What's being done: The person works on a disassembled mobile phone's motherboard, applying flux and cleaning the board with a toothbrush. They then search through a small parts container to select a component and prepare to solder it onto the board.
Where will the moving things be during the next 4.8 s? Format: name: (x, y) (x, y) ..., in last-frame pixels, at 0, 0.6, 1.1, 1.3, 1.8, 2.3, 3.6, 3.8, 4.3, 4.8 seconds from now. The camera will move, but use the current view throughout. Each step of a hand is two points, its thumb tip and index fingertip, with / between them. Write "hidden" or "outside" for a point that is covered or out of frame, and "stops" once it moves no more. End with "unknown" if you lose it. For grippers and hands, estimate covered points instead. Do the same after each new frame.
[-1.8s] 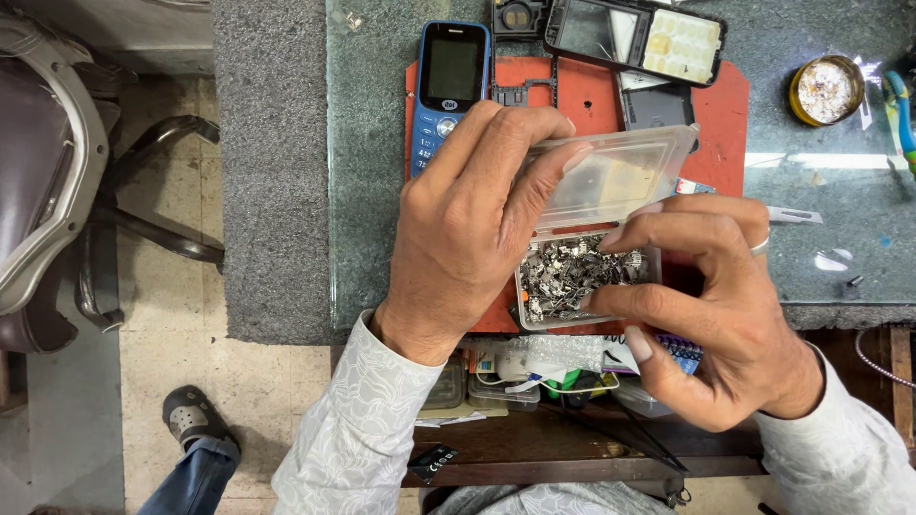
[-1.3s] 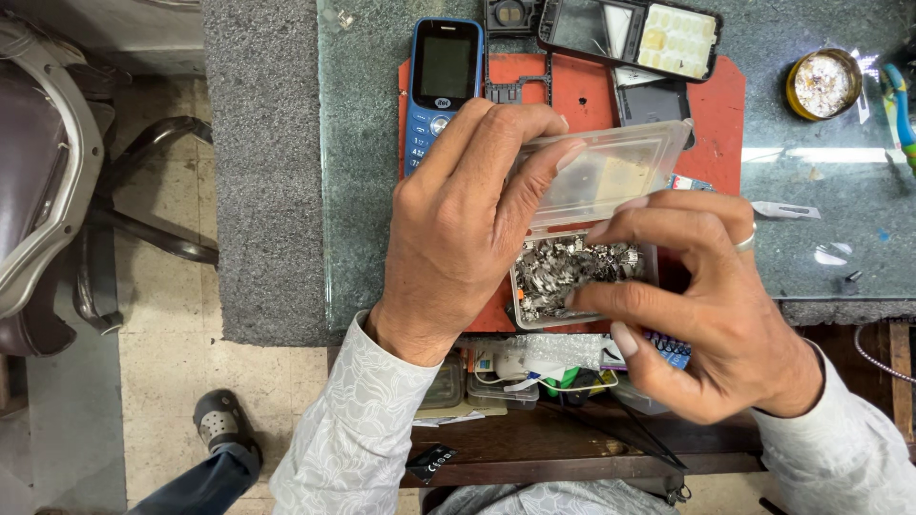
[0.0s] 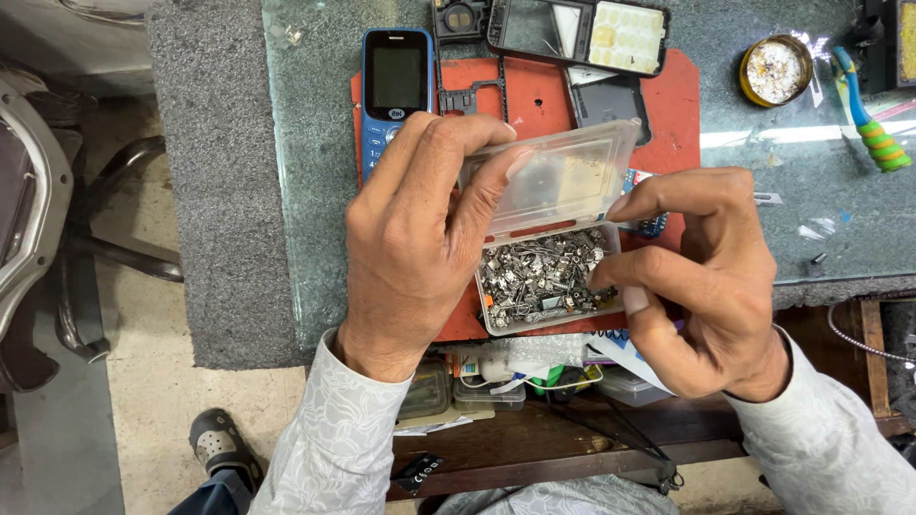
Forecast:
right hand: (637, 287)/(601, 272) (620, 314)/(572, 283) (614, 315)/(575, 289) (609, 312)/(574, 286) (622, 289)/(571, 250) (642, 274)/(607, 252) (635, 306)/(594, 270) (657, 280)/(622, 257) (631, 306)/(596, 270) (612, 330)/(563, 283)

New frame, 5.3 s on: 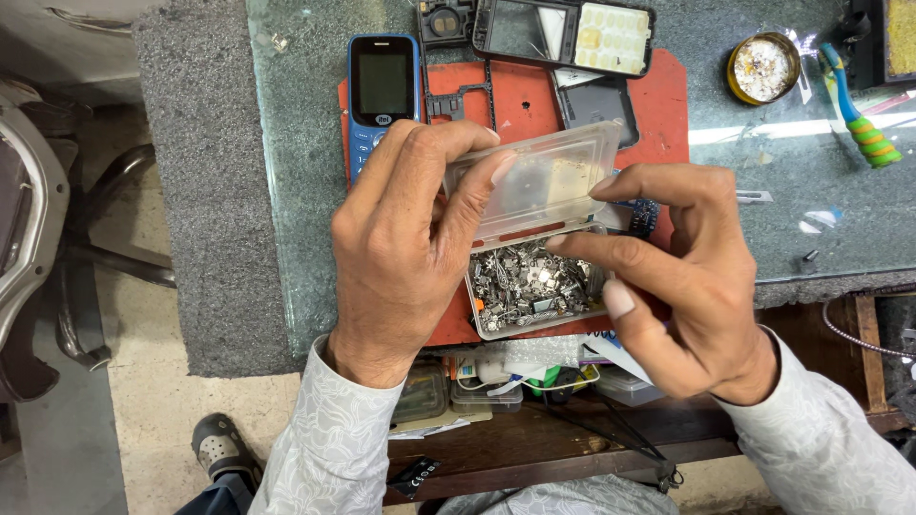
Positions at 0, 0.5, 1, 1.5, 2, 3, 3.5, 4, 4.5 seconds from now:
left hand: (508, 162)/(488, 144) (504, 162)/(484, 151) (507, 161)/(482, 153) (506, 161)/(482, 151) (507, 162)/(482, 152) (506, 163)/(481, 154) (506, 167)/(482, 160) stops
right hand: (617, 293)/(573, 248) (629, 283)/(596, 250) (603, 299)/(563, 257) (627, 283)/(595, 257) (637, 272)/(603, 257) (585, 288)/(581, 261) (575, 303)/(561, 269) (586, 300)/(554, 261) (565, 302)/(555, 274)

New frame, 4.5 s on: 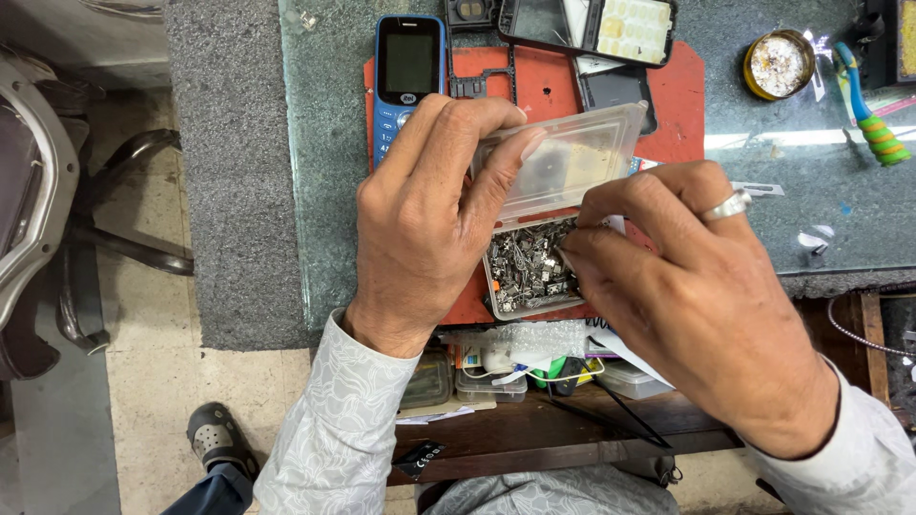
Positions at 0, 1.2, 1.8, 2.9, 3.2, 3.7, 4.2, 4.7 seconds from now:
clear plastic parts box with hinged lid: (555, 216) (555, 212) (559, 213) (561, 210) (571, 208) (576, 200) stops
left hand: (535, 137)/(510, 134) (533, 136)/(509, 132) (536, 135)/(516, 125) (538, 134)/(516, 121) (558, 166)/(524, 146) (642, 333)/(591, 269) (646, 308)/(580, 271) (637, 301)/(584, 255)
right hand: (584, 278)/(575, 249) (615, 271)/(584, 246) (598, 255)/(602, 233) (630, 228)/(612, 213) (655, 180)/(641, 163) (712, 148)/(658, 149) (721, 146)/(655, 164) (723, 142)/(656, 159)

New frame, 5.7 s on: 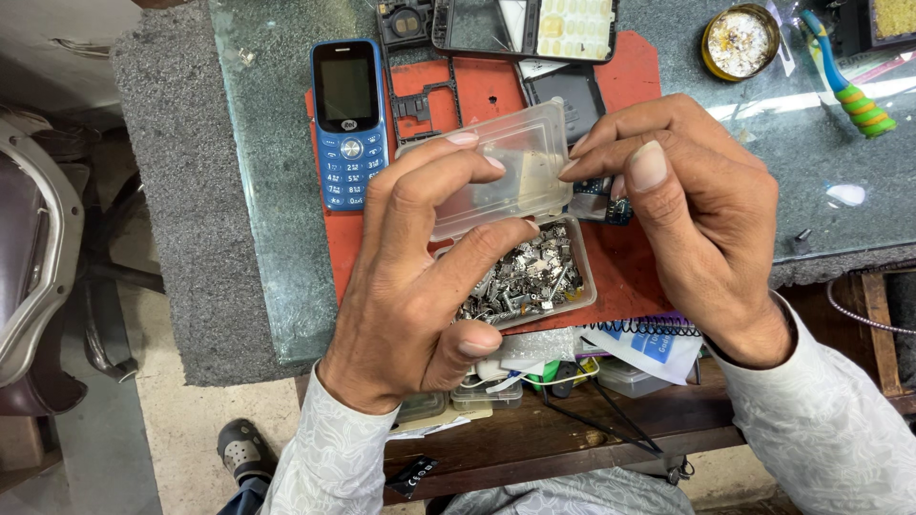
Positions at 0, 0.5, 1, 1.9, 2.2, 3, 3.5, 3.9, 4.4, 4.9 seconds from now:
left hand: (499, 331)/(526, 231) (535, 340)/(532, 244) (508, 329)/(499, 263) (532, 340)/(529, 245) (514, 333)/(509, 259) (534, 333)/(534, 247) (545, 345)/(534, 254) (578, 384)/(548, 281) (561, 373)/(528, 286) (578, 377)/(546, 298)

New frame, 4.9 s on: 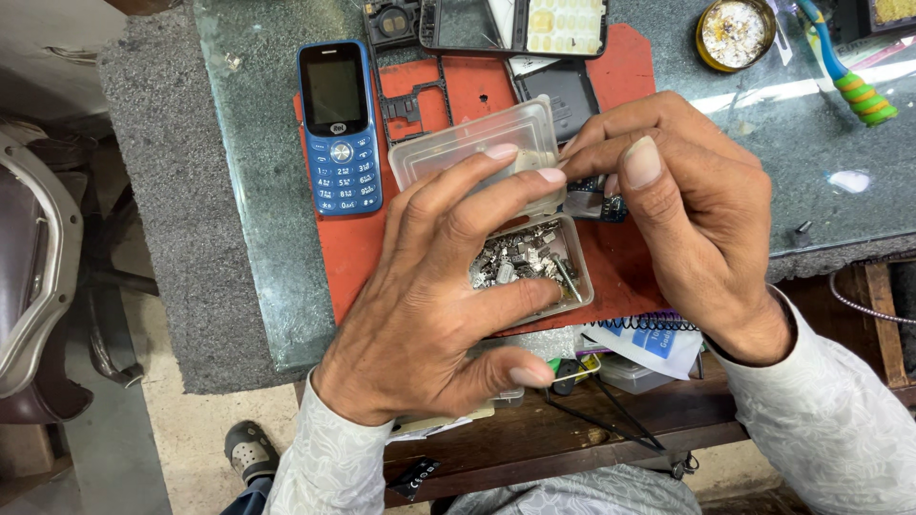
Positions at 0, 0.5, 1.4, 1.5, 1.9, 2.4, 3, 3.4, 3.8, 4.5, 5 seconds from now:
left hand: (571, 385)/(541, 301) (534, 372)/(531, 281) (533, 358)/(522, 274) (535, 364)/(527, 276) (566, 381)/(549, 293) (567, 374)/(524, 300) (573, 375)/(537, 292) (570, 373)/(533, 290) (569, 348)/(541, 290) (544, 288)/(555, 261) (588, 293)/(556, 292)
right hand: (639, 154)/(578, 172) (640, 154)/(578, 175) (642, 154)/(576, 172) (642, 153)/(576, 172) (639, 153)/(578, 170) (640, 154)/(577, 173) (635, 153)/(578, 175) (640, 153)/(577, 168) (637, 154)/(582, 175) (640, 156)/(581, 174) (685, 142)/(610, 176)

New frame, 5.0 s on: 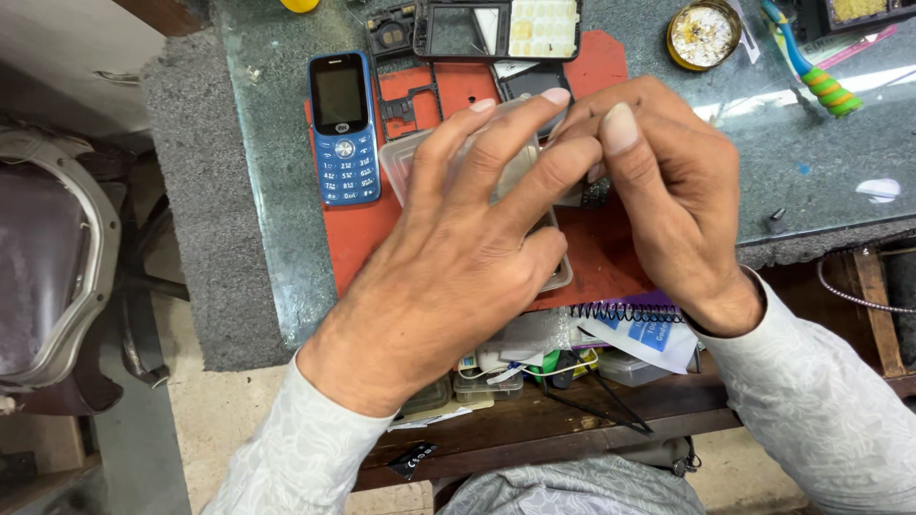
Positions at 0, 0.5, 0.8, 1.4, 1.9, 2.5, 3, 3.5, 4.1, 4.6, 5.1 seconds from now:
clear plastic parts box with hinged lid: (482, 209) (494, 211) (495, 211) (494, 214) (485, 222) (485, 222) (485, 222) (485, 222) (485, 222) (495, 269) (506, 260)
tiny silver metal connector: hidden hidden hidden hidden hidden (536, 273) (539, 275) (542, 273) (571, 253) (593, 238) (593, 238)
left hand: (552, 262)/(523, 262) (558, 274)/(531, 278) (557, 278)/(539, 278) (557, 275)/(532, 275) (558, 285)/(543, 269) (504, 294)/(520, 325) (513, 297)/(497, 332) (511, 293)/(505, 311) (487, 253)/(419, 149) (449, 317)/(433, 219) (495, 345)/(492, 264)
right hand: (619, 120)/(569, 157) (651, 106)/(589, 148) (655, 110)/(589, 146) (647, 113)/(584, 142) (653, 111)/(588, 151) (568, 268)/(543, 257) (565, 277)/(548, 265) (568, 274)/(551, 262) (600, 252)/(600, 229) (628, 238)/(628, 217) (558, 335)/(531, 287)

